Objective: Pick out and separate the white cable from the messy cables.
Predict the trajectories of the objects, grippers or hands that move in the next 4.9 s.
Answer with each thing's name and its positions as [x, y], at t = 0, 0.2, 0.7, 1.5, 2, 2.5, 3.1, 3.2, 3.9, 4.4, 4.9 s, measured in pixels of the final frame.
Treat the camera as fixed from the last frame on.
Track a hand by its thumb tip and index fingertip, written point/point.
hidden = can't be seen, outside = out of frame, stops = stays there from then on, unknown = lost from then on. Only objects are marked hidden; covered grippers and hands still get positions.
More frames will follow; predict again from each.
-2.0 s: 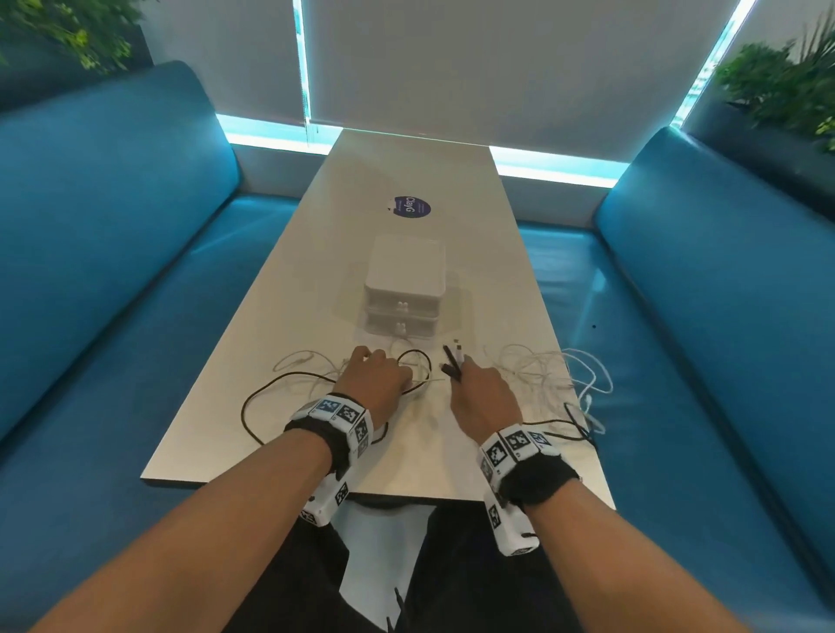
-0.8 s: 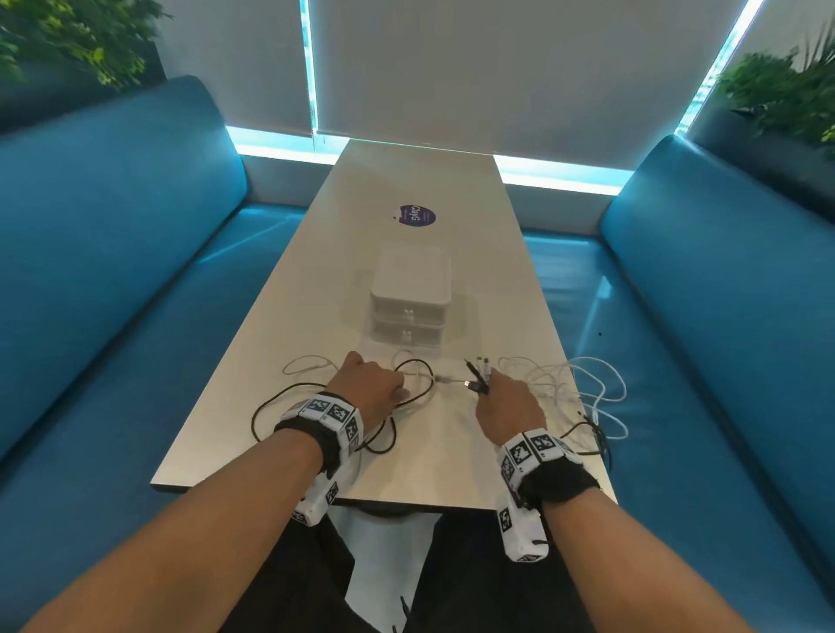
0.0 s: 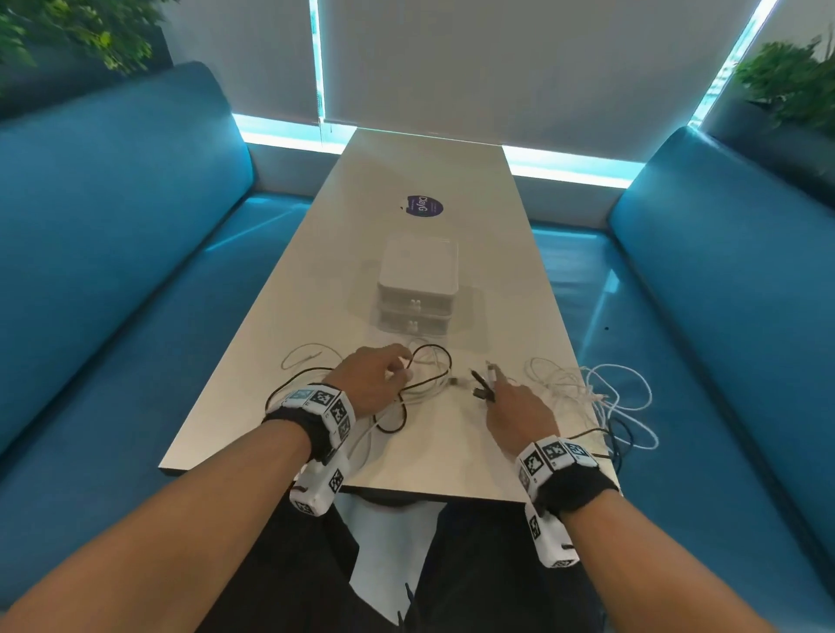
bunch of black and white cables: [583, 394] [574, 396] [566, 396] [562, 395] [561, 398] [554, 406] [565, 404] [564, 402] [591, 398] [564, 397] [587, 388]
black cable: [415, 384] [399, 386] [392, 386] [387, 389] [382, 392] [381, 393] [419, 349] [421, 347] [401, 369] [404, 366] [368, 367]
white cable: [313, 352] [361, 424] [417, 450] stops
left hand: [407, 369]/[413, 359] [377, 357]/[398, 351] [327, 364]/[344, 346] [345, 394]/[324, 394] [297, 434]/[303, 425] [331, 392]/[325, 406] [453, 387]/[446, 402] [451, 391]/[447, 403] [415, 407]/[405, 420] [432, 413]/[421, 428] [416, 398]/[404, 409]
right hand: [492, 396]/[493, 365] [470, 403]/[469, 391] [467, 413]/[466, 404] [461, 411]/[462, 401] [461, 411]/[457, 395] [453, 407]/[454, 398] [459, 384]/[451, 401] [456, 383]/[447, 401] [505, 391]/[508, 394] [450, 382]/[454, 401] [494, 397]/[498, 399]

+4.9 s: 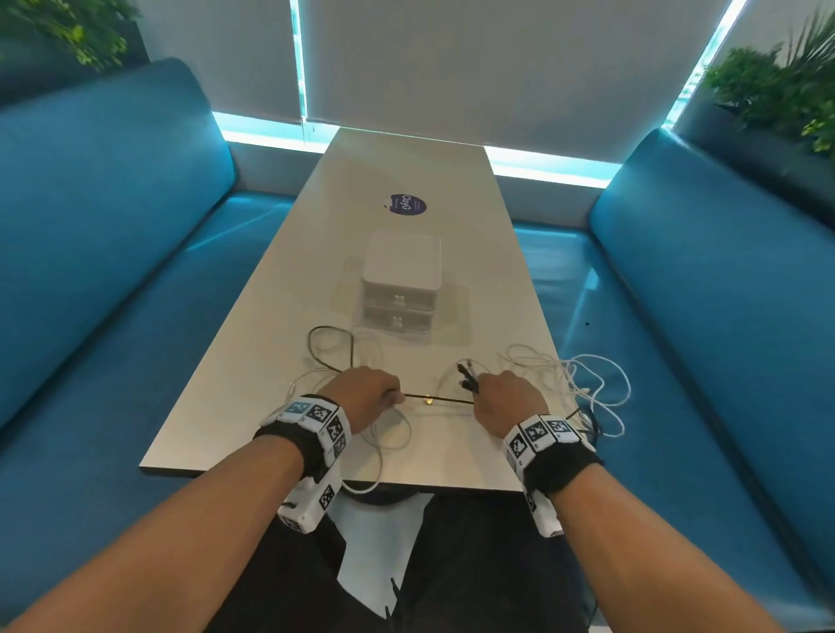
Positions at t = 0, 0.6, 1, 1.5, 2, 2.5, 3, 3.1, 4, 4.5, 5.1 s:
bunch of black and white cables: [566, 378] [541, 382] [571, 386] [549, 393] [561, 405] [548, 406] [540, 405] [538, 403] [538, 412] [546, 411] [543, 406]
black cable: [352, 363] [344, 360] [405, 393] [454, 374] [435, 387] [483, 353] [488, 326] [487, 325] [491, 359] stops
left hand: [401, 392]/[389, 403] [410, 395]/[403, 399] [380, 394]/[390, 396] [396, 403]/[400, 399] [372, 400]/[384, 396] [387, 397]/[388, 392] [385, 397]/[396, 393] [386, 396]/[398, 391] [392, 390]/[398, 388] [406, 389]/[396, 392] [405, 387]/[394, 388]
right hand: [477, 389]/[481, 392] [436, 402]/[436, 398] [484, 382]/[482, 377] [439, 406]/[438, 396] [469, 383]/[473, 364] [441, 396]/[441, 392] [426, 400]/[423, 398] [423, 403]/[420, 406] [421, 399]/[420, 402] [453, 394]/[451, 392] [442, 394]/[441, 398]

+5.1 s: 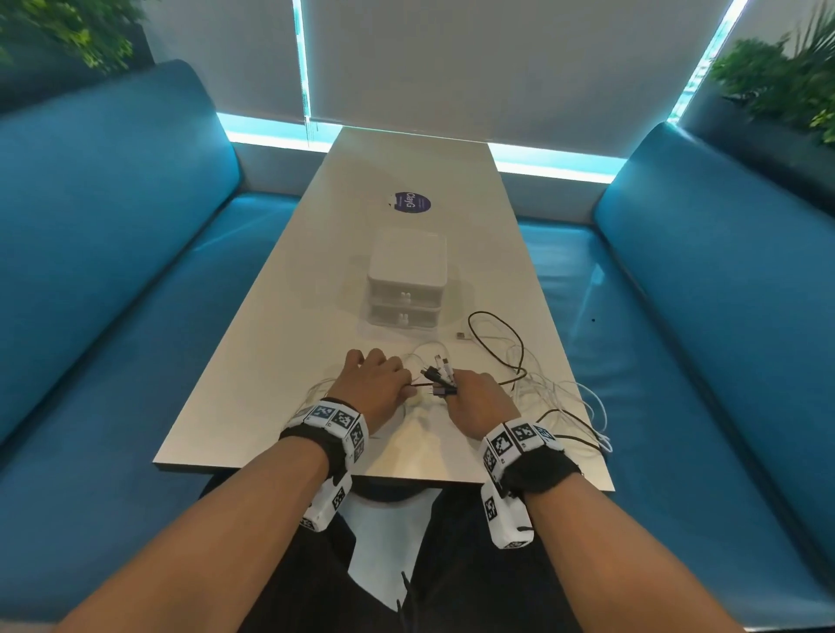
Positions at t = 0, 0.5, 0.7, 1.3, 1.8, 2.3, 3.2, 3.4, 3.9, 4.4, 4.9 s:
bunch of black and white cables: [551, 401] [553, 395] [553, 394] [560, 396] [566, 397] [565, 403] [562, 399] [561, 399] [560, 399] [575, 396] [557, 400]
black cable: [498, 350] [498, 349] [498, 350] [500, 350] [506, 356] [508, 357] [509, 357] [511, 358] [509, 358] [519, 353] [517, 352]
white cable: [415, 407] [415, 407] [415, 407] [415, 407] [415, 407] [415, 407] [415, 407] [420, 400] [420, 409] [405, 389] [405, 389]
white cable: hidden hidden hidden [355, 341] [355, 341] [355, 341] [355, 341] [365, 332] [343, 332] stops
left hand: [412, 383]/[401, 384] [400, 388]/[409, 385] [421, 387]/[410, 384] [407, 387]/[424, 376] [405, 396]/[404, 385] [386, 399]/[416, 372] [421, 380]/[409, 378] [416, 381]/[399, 377] [424, 385]/[424, 366] [395, 375]/[406, 372] [394, 374]/[403, 370]
right hand: [449, 390]/[448, 393] [455, 385]/[457, 387] [456, 382]/[458, 383] [470, 386]/[473, 386] [482, 382]/[486, 383] [460, 392]/[473, 393] [461, 387]/[472, 387] [468, 387]/[475, 388] [466, 387]/[472, 386] [492, 375]/[493, 377] [459, 381]/[455, 382]

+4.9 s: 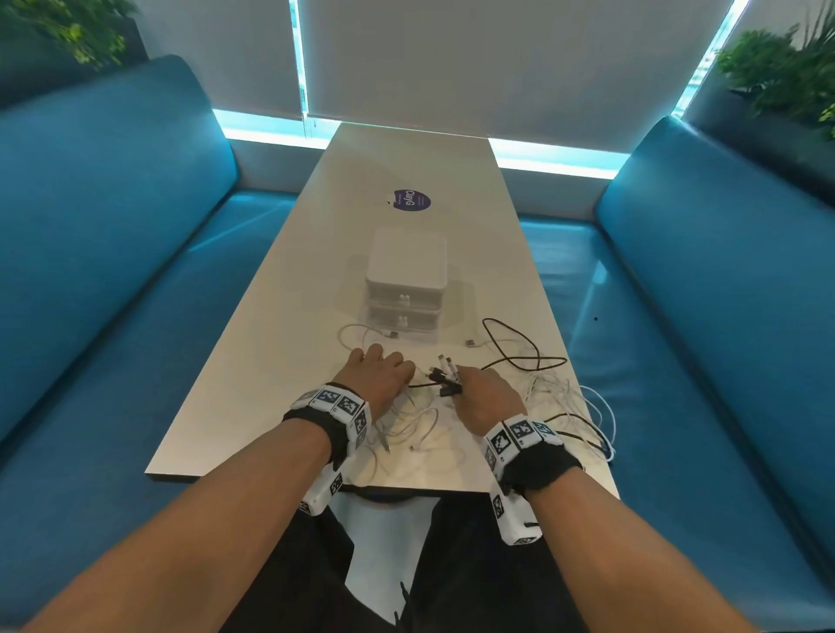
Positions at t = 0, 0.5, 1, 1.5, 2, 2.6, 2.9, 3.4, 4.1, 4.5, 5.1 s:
bunch of black and white cables: [561, 406] [560, 403] [587, 399] [583, 396] [592, 418] [584, 432] [577, 430] [576, 423] [569, 423] [568, 420] [563, 409]
black cable: [519, 356] [518, 343] [563, 355] [587, 363] hidden hidden hidden hidden hidden hidden hidden
white cable: [410, 420] [410, 420] [410, 420] [410, 420] [406, 436] [411, 446] [420, 433] [419, 430] [445, 396] [444, 412] [432, 414]
left hand: [393, 379]/[403, 374] [414, 387]/[416, 375] [368, 376]/[367, 372] [368, 368]/[381, 363] [403, 412]/[412, 387] [420, 379]/[404, 392] [402, 382]/[425, 386] [420, 346]/[421, 346] [432, 367]/[431, 373] [435, 388]/[432, 405] [421, 392]/[415, 409]
right hand: [459, 387]/[455, 387] [448, 391]/[447, 394] [533, 392]/[528, 396] [529, 393]/[524, 393] [534, 389]/[531, 391] [456, 408]/[454, 413] [455, 397]/[454, 402] [463, 376]/[449, 384] [442, 370]/[437, 386] [448, 365]/[444, 379] [431, 339]/[431, 367]

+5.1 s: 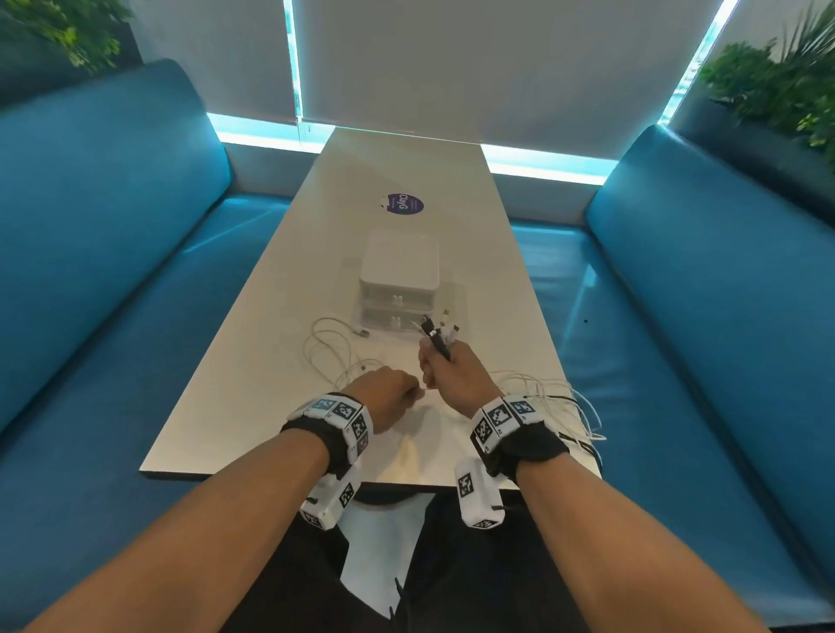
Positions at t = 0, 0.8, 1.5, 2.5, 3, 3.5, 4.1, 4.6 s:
white cable: [420, 392] [417, 389] [404, 375] [402, 369] [409, 386] [418, 365] [417, 359] [412, 359]
left hand: [413, 390]/[408, 406] [412, 371]/[407, 375] [386, 362]/[381, 369] [374, 363]/[377, 367] [411, 360]/[401, 361] [403, 358]/[394, 362] [388, 359]/[388, 361] [378, 361]/[378, 367]
right hand: [424, 338]/[423, 364] [439, 376]/[429, 378] [452, 386]/[453, 383] [458, 368]/[462, 369] [425, 364]/[430, 368] [444, 361]/[446, 361] [455, 365]/[456, 362] [448, 363]/[447, 362]

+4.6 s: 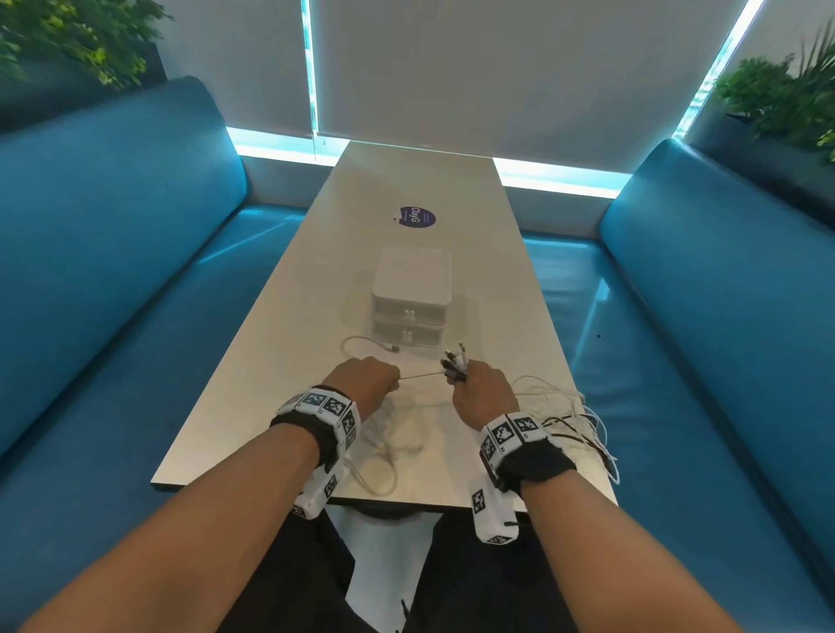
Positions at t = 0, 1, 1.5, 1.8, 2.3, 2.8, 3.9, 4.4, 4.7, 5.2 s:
bunch of black and white cables: [564, 420] [566, 425] [565, 422] [568, 424] [570, 427] [563, 423] [589, 428] [588, 431] stops
white cable: [423, 375] [429, 387] [477, 354] [510, 355] [500, 351] [519, 342] [554, 365] [552, 361] [547, 371] [549, 364]
white cable: [343, 347] [343, 347] [343, 347] [343, 347] [343, 347] [343, 347] [344, 423] [353, 425] [351, 429] [358, 432]
left hand: [389, 377]/[388, 382] [403, 385]/[396, 386] [397, 387]/[392, 385] [397, 379]/[394, 376] [406, 379]/[396, 379] [428, 390]/[422, 390] [361, 381]/[376, 372] [355, 405]/[371, 415] [350, 408]/[364, 423] [358, 427]/[359, 428]
right hand: [459, 379]/[458, 378] [456, 391]/[458, 387] [449, 396]/[445, 390] [475, 397]/[472, 393] [469, 391]/[470, 385] [457, 392]/[452, 359] [514, 385]/[520, 380] [497, 397]/[502, 378] [495, 412]/[500, 381] [493, 401]/[496, 398]

